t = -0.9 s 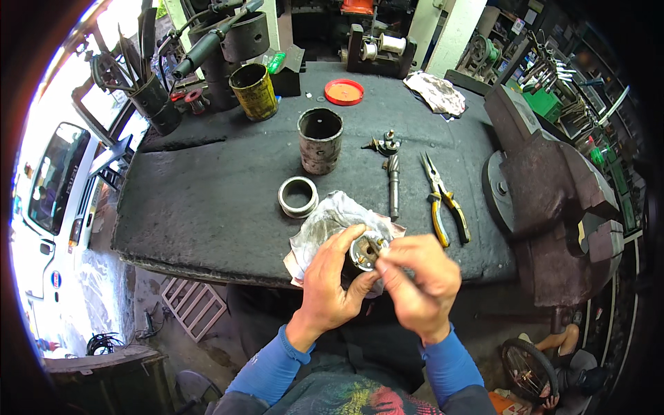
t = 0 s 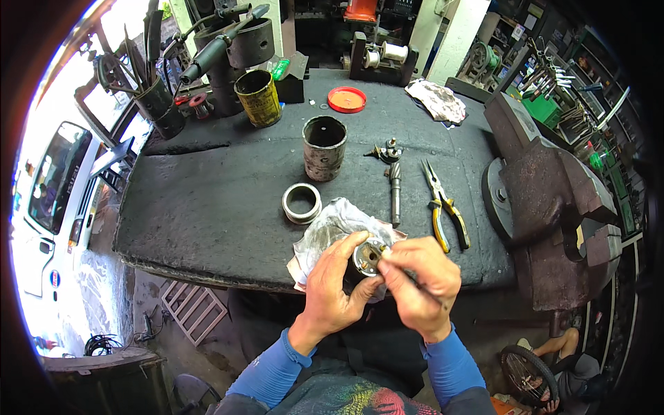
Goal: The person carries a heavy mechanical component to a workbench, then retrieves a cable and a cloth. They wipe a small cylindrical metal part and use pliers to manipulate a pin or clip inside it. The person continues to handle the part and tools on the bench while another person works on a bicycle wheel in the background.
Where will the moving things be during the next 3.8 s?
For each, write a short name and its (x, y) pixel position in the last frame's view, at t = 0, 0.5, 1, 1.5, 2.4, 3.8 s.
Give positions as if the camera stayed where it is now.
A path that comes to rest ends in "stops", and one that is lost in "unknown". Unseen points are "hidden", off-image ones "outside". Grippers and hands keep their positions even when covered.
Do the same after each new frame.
thin dark metal pick tool: (411, 277) (401, 288) (408, 275) (402, 281) (402, 279) (403, 286)

